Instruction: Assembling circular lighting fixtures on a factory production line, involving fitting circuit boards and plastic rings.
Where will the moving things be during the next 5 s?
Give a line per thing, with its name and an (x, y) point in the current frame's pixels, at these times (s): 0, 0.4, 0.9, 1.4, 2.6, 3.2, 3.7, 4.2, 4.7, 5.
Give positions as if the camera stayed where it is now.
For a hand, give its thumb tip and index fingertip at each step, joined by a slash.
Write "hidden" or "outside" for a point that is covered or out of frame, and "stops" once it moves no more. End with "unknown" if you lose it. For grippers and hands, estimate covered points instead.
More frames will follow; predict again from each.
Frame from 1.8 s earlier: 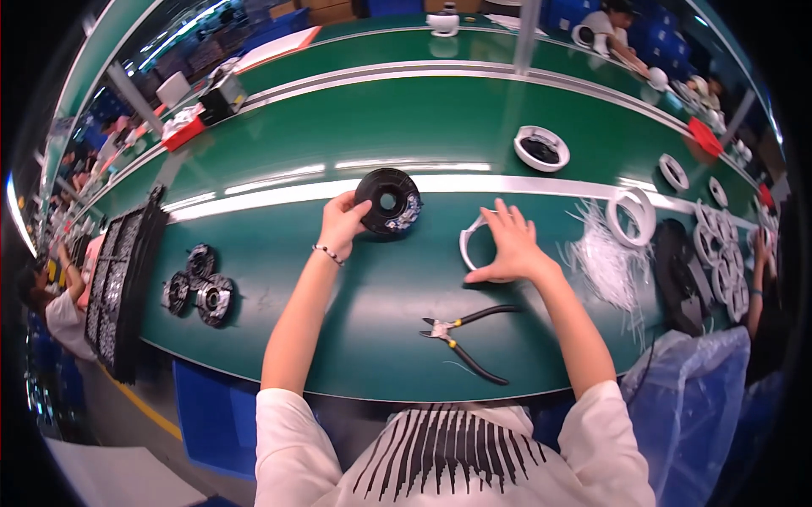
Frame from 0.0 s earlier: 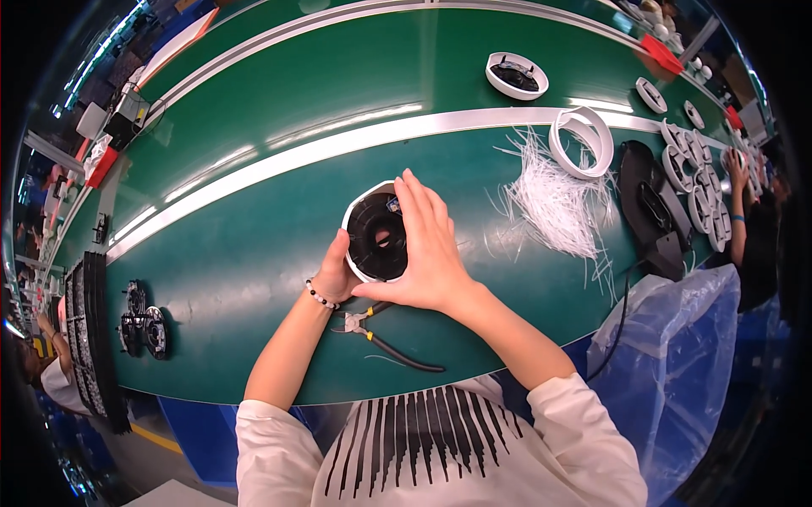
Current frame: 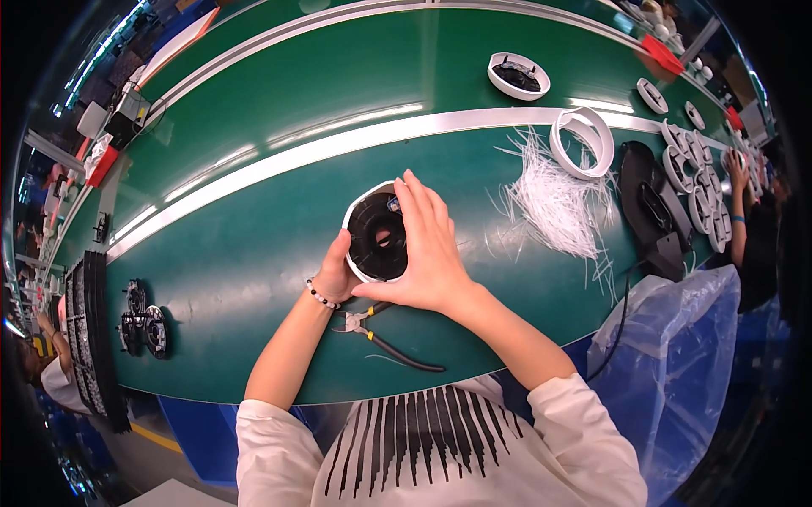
black disc with circuit board: (381, 237) (375, 237) (400, 231) (379, 229) (388, 71) (309, 108) stops
white plastic ring: (383, 233) (377, 235) (401, 230) (383, 231) (388, 69) (312, 107) stops
black disc with circuit board: (156, 332) (156, 332) (156, 332) (156, 332) (156, 332) (156, 332) (163, 328) (175, 312) (324, 184) (344, 211)
white plastic ring: (584, 139) (584, 139) (584, 139) (584, 139) (581, 139) (582, 150) (505, 116) (418, 198) (439, 179) (378, 218)
left hand: (339, 228)/(388, 209) (354, 237)/(389, 212) (338, 226)/(379, 205) (328, 202)/(385, 206) (352, 77)/(324, 85) (209, 146)/(207, 133) (155, 343)/(139, 344) (163, 320)/(161, 312) (319, 208)/(302, 187) (360, 246)/(320, 207)
right hand: (365, 287)/(404, 182) (363, 285)/(397, 190) (356, 287)/(389, 195) (392, 263)/(398, 233) (534, 170)/(550, 157) (580, 157)/(580, 149) (503, 157)/(504, 150) (420, 239)/(406, 187) (429, 191)/(460, 136) (370, 266)/(422, 159)

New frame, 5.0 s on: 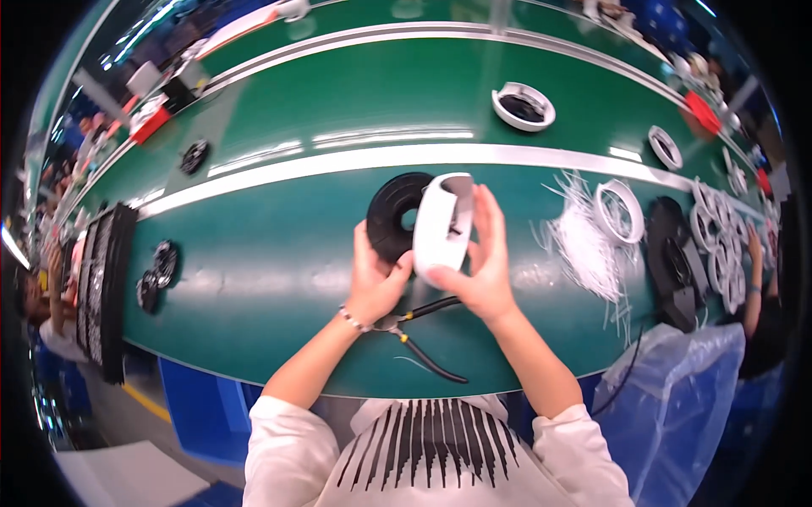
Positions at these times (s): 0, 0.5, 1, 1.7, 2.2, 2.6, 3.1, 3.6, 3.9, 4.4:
black disc with circuit board: (403, 218) (411, 256) (414, 257) (406, 260) (405, 263) (402, 262) (413, 252) (509, 233) (537, 231) (472, 108)
white plastic ring: (444, 229) (443, 251) (429, 254) (403, 258) (403, 265) (399, 264) (417, 251) (521, 233) (551, 236) (472, 108)
left hand: (413, 254)/(382, 209) (350, 232)/(407, 225) (367, 241)/(410, 233) (354, 227)/(422, 227) (364, 232)/(421, 228) (368, 238)/(420, 233) (377, 256)/(410, 230) (397, 175)/(457, 194) (413, 179)/(463, 205) (437, 94)/(444, 104)
right hand: (427, 272)/(486, 184) (395, 318)/(454, 213) (403, 322)/(444, 213) (395, 320)/(436, 217) (419, 324)/(418, 224) (409, 324)/(432, 212) (394, 307)/(442, 203) (456, 255)/(488, 211) (472, 251)/(493, 212) (591, 214)/(606, 196)

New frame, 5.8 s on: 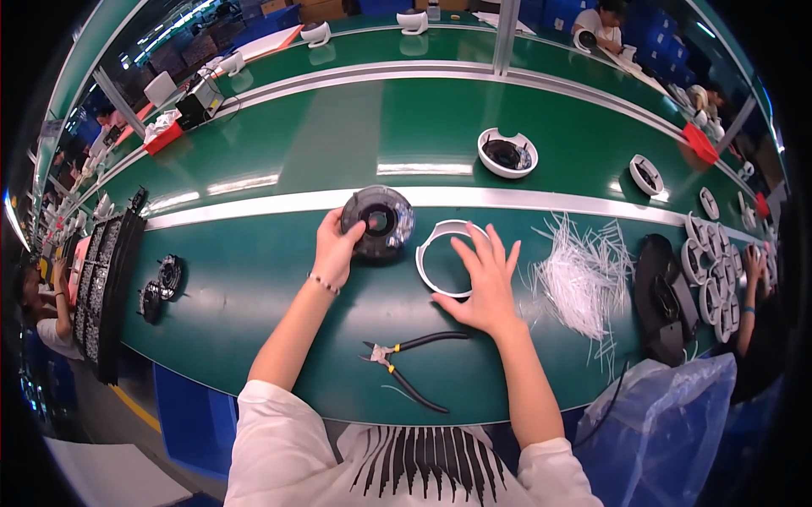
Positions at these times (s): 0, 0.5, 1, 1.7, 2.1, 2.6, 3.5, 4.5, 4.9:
black disc with circuit board: (377, 222) (367, 268) (358, 264) (343, 292) (330, 292) (323, 292) (295, 296) (343, 268) (352, 229)
white plastic ring: (454, 259) (449, 254) (405, 269) (369, 289) (352, 296) (349, 294) (331, 295) (352, 263) (354, 230)
left hand: (364, 223)/(357, 207) (364, 267)/(354, 245) (373, 270)/(360, 248) (340, 258)/(390, 255) (327, 259)/(389, 257) (327, 272)/(391, 252) (358, 305)/(380, 238) (334, 249)/(361, 259) (338, 255)/(354, 249)
right hand: (440, 298)/(457, 244) (436, 285)/(468, 216) (408, 287)/(444, 231) (371, 338)/(414, 248) (359, 343)/(391, 259) (360, 341)/(408, 248) (355, 336)/(422, 248) (416, 294)/(415, 259) (404, 294)/(438, 237)

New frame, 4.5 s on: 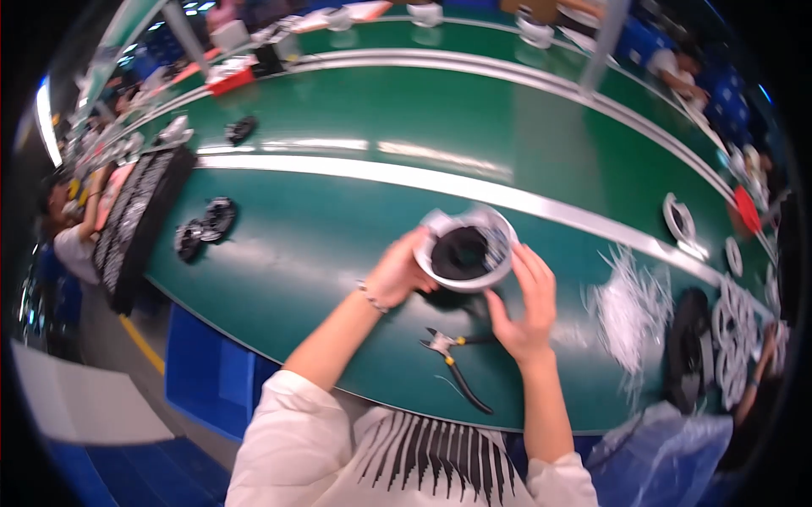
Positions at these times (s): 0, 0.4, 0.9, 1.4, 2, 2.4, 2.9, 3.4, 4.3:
black disc with circuit board: (462, 251) (469, 215) (503, 158) (647, 191) stops
white plastic ring: (466, 248) (469, 216) (503, 157) (647, 191) stops
black disc with circuit board: (241, 128) (241, 128) (241, 128) (241, 128) (277, 122) (263, 160) (246, 224) (251, 228) (251, 228)
left hand: (419, 227)/(442, 243) (427, 234)/(440, 233) (482, 156)/(484, 169) (430, 113)/(417, 117) (307, 129)/(293, 118) (287, 120)/(285, 121) (267, 241)/(266, 237) (316, 318)/(309, 303) (317, 321)/(310, 308)
right hand: (498, 292)/(514, 258) (487, 289)/(532, 241) (455, 309)/(455, 299) (457, 310)/(461, 304) (466, 322)/(468, 314) (467, 317)/(470, 311) (452, 358)/(462, 317) (478, 401)/(503, 336) (483, 385)/(487, 347)

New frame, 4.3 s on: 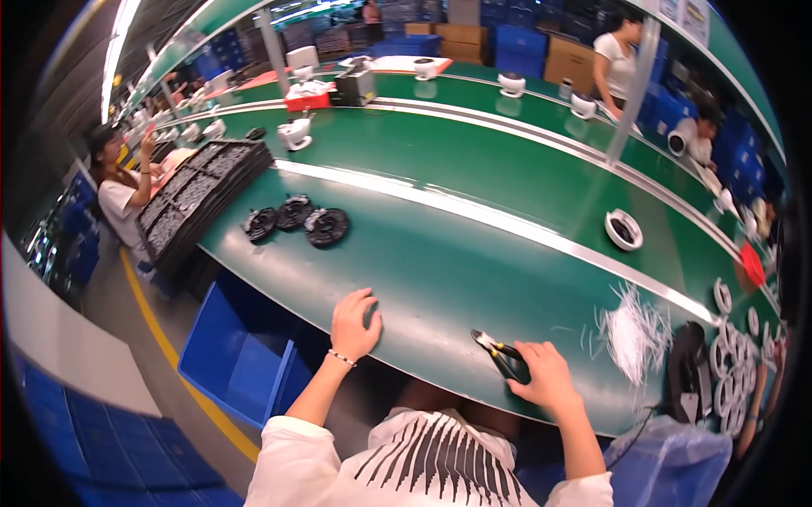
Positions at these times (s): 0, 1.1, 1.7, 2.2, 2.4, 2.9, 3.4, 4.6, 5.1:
black and yellow cutting pliers: (500, 351) (510, 346) (498, 371) (482, 305) (419, 208) (346, 143) (373, 129) (404, 176) (437, 234)
left hand: (375, 314)/(372, 302) (373, 312)/(371, 305) (362, 315)/(364, 309) (381, 341)/(384, 322) (384, 346)/(389, 330) (373, 352)/(384, 334) (382, 359)/(393, 336) (376, 320)/(377, 302) (396, 241)/(419, 229)
right hand: (513, 381)/(519, 346) (526, 349)/(528, 329) (507, 375)/(511, 349) (494, 309)/(487, 282) (434, 215)/(425, 187) (347, 146)/(359, 144) (379, 130)/(384, 125) (396, 179)/(401, 184) (424, 242)/(430, 239)

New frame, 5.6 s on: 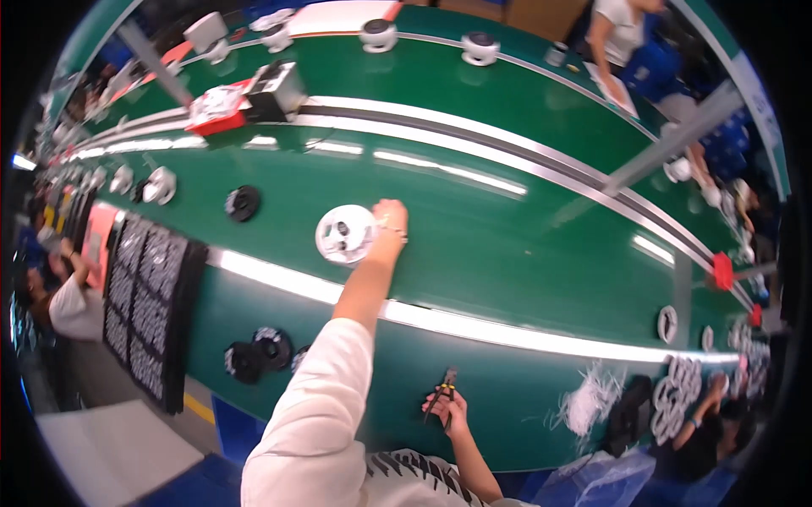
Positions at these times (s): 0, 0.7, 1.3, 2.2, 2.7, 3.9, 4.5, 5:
black disc with circuit board: (242, 203) (242, 203) (242, 203) (242, 203) (316, 241) (255, 293) stops
black and yellow cutting pliers: (444, 392) (454, 393) (382, 362) (392, 348) (385, 350) (259, 233) (229, 158) (236, 164)
left hand: (396, 211)/(393, 210) (513, 352)/(520, 343) (294, 261)/(287, 247) (301, 286)/(297, 276) (337, 241)/(327, 239) (231, 337)/(217, 325) (237, 342)/(221, 328) unknown
right hand: (446, 399)/(438, 387) (455, 397)/(448, 387) (385, 365)/(376, 357) (393, 352)/(389, 341) (378, 356)/(382, 343) (261, 255)/(261, 223) (245, 157)/(230, 148) (248, 165)/(239, 162)

